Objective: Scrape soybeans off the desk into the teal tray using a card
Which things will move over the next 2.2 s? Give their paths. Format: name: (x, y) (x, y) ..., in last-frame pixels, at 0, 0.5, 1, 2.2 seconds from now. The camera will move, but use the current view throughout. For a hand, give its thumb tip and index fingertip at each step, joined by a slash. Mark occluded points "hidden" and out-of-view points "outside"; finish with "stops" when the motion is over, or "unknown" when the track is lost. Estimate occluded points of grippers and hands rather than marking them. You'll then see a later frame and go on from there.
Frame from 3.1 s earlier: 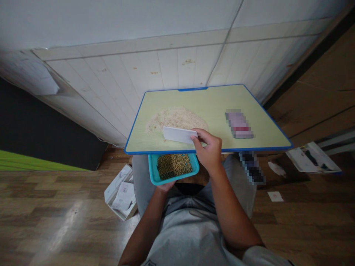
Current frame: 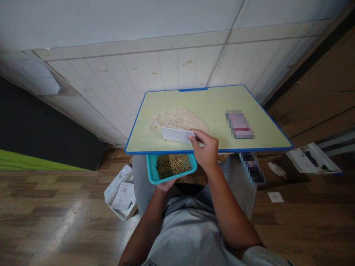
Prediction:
white plastic card: (178, 135) (174, 139) (170, 143) (162, 145)
right hand: (190, 136)/(184, 134) (186, 139)/(181, 137) (184, 141)/(178, 140) (176, 145)/(169, 143)

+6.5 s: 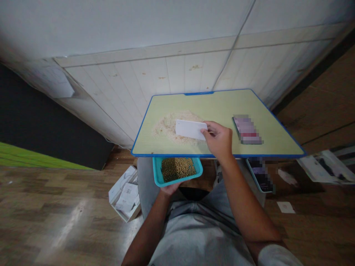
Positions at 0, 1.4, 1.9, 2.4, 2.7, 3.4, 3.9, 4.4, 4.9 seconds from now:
white plastic card: (191, 129) (187, 137) (188, 138) (184, 140) (185, 141) (207, 117) (215, 104) (216, 108) (206, 112)
right hand: (202, 130)/(198, 126) (198, 136)/(196, 133) (199, 137)/(196, 134) (196, 139)/(193, 136) (194, 139)/(193, 137) (217, 119)/(220, 115) (221, 105)/(226, 103) (223, 111)/(227, 108) (215, 114)/(218, 110)

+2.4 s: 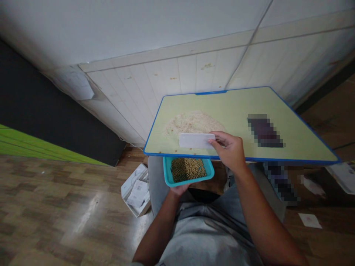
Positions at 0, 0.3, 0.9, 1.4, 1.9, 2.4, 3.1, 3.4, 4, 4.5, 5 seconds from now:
white plastic card: (196, 140) (197, 141) (221, 118) (230, 103) (230, 108) (220, 112) (199, 142) (201, 141) (199, 142) (197, 147) (180, 145)
teal tray of beans: (188, 168) (190, 169) (188, 170) (188, 170) (188, 170) (188, 170) (188, 170) (188, 170) (188, 170) (188, 170) (179, 168)
left hand: (173, 164)/(184, 158) (175, 163)/(185, 158) (174, 164)/(185, 157) (173, 164)/(184, 157) (173, 165)/(184, 158) (174, 165)/(184, 159) (174, 164)/(182, 157) (174, 164)/(183, 158) (175, 164)/(184, 158) (175, 164)/(183, 157) (167, 166)/(176, 158)
right hand: (209, 140)/(206, 137) (207, 140)/(206, 138) (232, 119)/(235, 115) (237, 104)/(242, 103) (238, 110)/(243, 107) (230, 114)/(233, 110) (211, 139)/(209, 136) (213, 139)/(210, 135) (213, 139)/(209, 136) (210, 144)/(207, 141) (192, 144)/(188, 141)

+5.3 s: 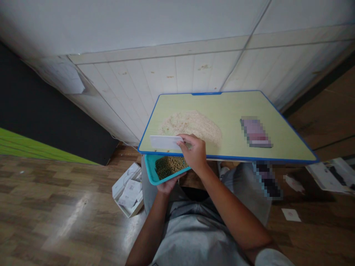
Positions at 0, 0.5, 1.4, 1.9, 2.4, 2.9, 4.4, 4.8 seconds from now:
white plastic card: (166, 143) (160, 146) (172, 140) (174, 137) (167, 142) (170, 142) (172, 141) (172, 139)
left hand: (157, 165)/(166, 156) (157, 165)/(166, 156) (159, 163)/(170, 155) (161, 163)/(172, 154) (162, 162)/(174, 155) stops
right hand: (177, 142)/(173, 139) (173, 143)/(168, 141) (185, 141)/(179, 137) (186, 138)/(181, 134) (180, 142)/(174, 139) (183, 142)/(177, 140) (185, 141)/(179, 139) (186, 141)/(181, 139)

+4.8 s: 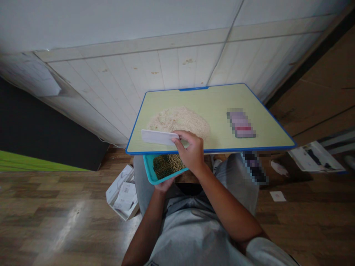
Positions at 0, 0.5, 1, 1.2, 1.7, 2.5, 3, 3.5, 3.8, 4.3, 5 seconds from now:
white plastic card: (159, 137) (158, 135) (160, 133) (162, 132) (165, 131) (190, 120) (190, 127) (188, 127) (187, 127) (188, 131) (176, 133)
right hand: (173, 138)/(168, 137) (173, 138)/(170, 137) (173, 137)/(172, 134) (174, 137)/(173, 134) (179, 137)/(175, 132) (201, 122)/(198, 118) (201, 126)/(197, 120) (199, 125)/(195, 120) (199, 126)/(195, 121) (199, 129)/(196, 124) (188, 130)/(182, 126)

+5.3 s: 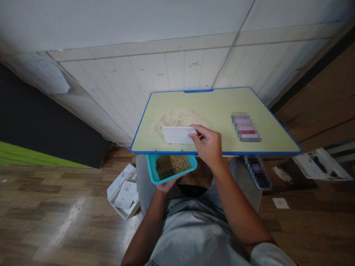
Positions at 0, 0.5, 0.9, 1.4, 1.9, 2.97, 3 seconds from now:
white plastic card: (179, 135) (171, 139) (166, 141) (165, 142) (163, 141) (160, 139) (160, 139)
right hand: (191, 133)/(185, 129) (182, 138)/(177, 135) (178, 140)/(172, 137) (177, 141)/(172, 138) (174, 141)/(168, 139) (173, 144)/(161, 135) (173, 144)/(161, 135)

